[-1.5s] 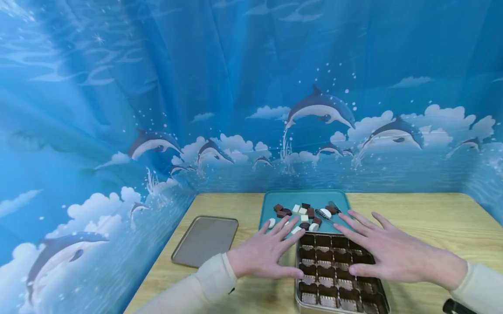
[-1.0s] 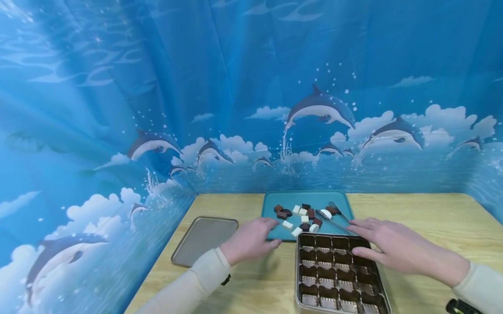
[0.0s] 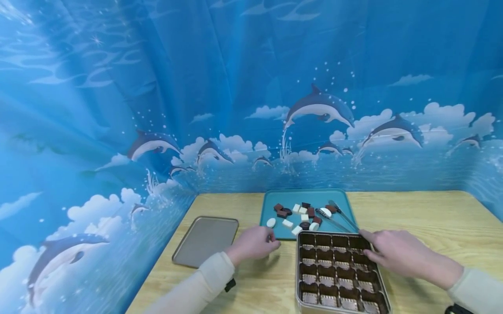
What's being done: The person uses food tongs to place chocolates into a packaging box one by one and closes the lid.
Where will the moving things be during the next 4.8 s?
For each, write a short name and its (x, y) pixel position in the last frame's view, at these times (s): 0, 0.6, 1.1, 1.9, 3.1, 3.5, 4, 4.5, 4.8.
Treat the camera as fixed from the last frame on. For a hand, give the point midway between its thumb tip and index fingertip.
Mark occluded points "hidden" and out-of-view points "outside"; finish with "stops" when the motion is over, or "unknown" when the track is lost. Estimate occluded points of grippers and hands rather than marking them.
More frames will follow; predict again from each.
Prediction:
square metal box with compartment insert: (340, 272) (340, 272) (327, 272) (295, 270) (290, 270) stops
metal food tongs: (343, 220) (343, 220) (343, 220) (343, 220) (343, 220) (337, 218) (340, 219) (343, 211) (352, 212)
left hand: (277, 247) (296, 261) (286, 258) (260, 254) (254, 267) stops
right hand: (361, 243) (361, 244) (349, 240) (319, 237) (310, 236) (337, 222) (350, 232) (353, 221) (364, 227)

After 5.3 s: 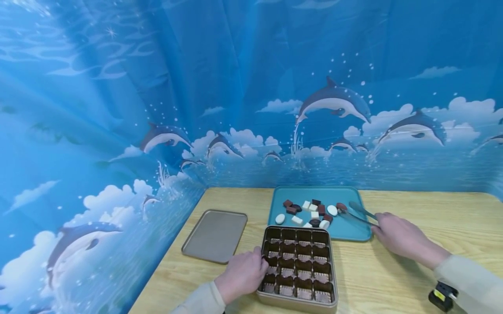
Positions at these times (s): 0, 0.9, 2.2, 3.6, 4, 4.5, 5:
metal food tongs: (364, 217) (361, 210) (343, 240) (349, 221) (347, 221) (347, 220) (341, 216)
brown oval chocolate: (341, 207) (342, 205) (320, 243) stops
right hand: (374, 225) (371, 220) (356, 244) (357, 226) (353, 227) (352, 225) (349, 220)

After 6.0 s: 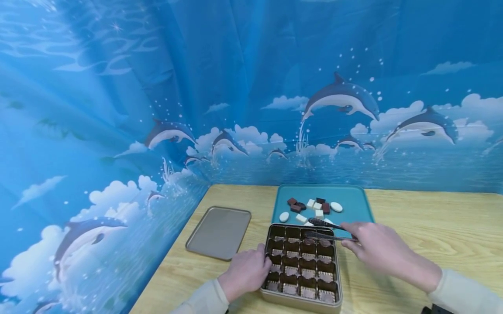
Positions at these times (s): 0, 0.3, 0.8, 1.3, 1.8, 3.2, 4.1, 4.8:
metal food tongs: (333, 232) (341, 217) (348, 210) (346, 209) (344, 207) (322, 223) (317, 224) (337, 217)
brown square chocolate: (326, 208) (326, 208) (326, 208) (326, 208) (326, 208) (301, 222) (292, 238) (292, 238)
right hand: (341, 234) (349, 220) (354, 214) (351, 211) (349, 210) (330, 224) (324, 226) (342, 221)

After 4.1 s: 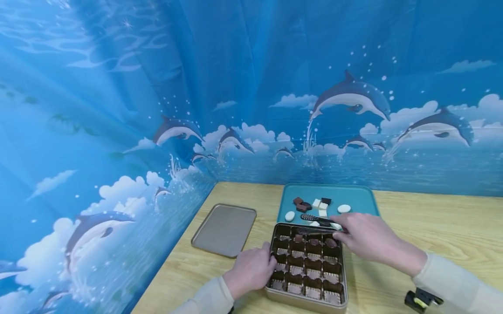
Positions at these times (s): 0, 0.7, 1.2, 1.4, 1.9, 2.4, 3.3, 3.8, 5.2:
metal food tongs: (324, 225) (344, 218) (344, 221) (343, 221) (342, 219) (337, 213) (306, 226) (302, 228) (355, 221)
dark oval chocolate: (324, 223) (324, 223) (324, 223) (324, 223) (324, 221) (317, 214) (286, 228) (283, 236) (283, 236)
right hand: (330, 226) (349, 222) (349, 225) (348, 228) (347, 224) (343, 216) (312, 227) (306, 228) (361, 224)

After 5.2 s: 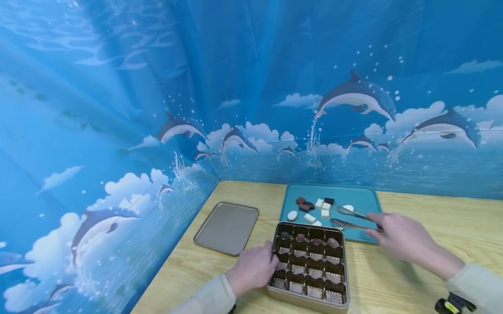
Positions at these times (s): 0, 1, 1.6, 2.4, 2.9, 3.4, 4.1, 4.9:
metal food tongs: (358, 222) (362, 227) (367, 232) (364, 248) (372, 224) (367, 216) (364, 212) (356, 206)
white oval chocolate: (338, 224) (340, 222) (340, 224) (334, 258) stops
right hand: (365, 225) (370, 232) (377, 238) (378, 255) (381, 230) (375, 221) (374, 216) (365, 212)

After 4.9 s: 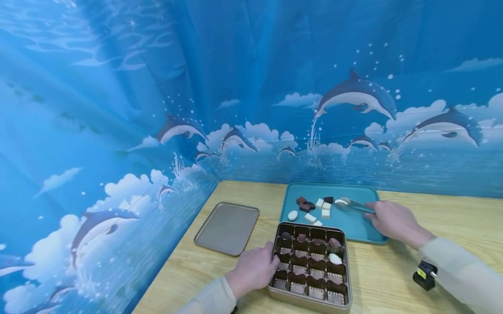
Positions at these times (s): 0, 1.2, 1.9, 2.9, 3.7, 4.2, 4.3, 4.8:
metal food tongs: (357, 206) (351, 236) (340, 246) (337, 243) (339, 235) (346, 214) stops
white oval chocolate: (342, 202) (328, 232) (317, 252) stops
right hand: (366, 212) (361, 241) (350, 249) (348, 246) (346, 236) (353, 217) stops

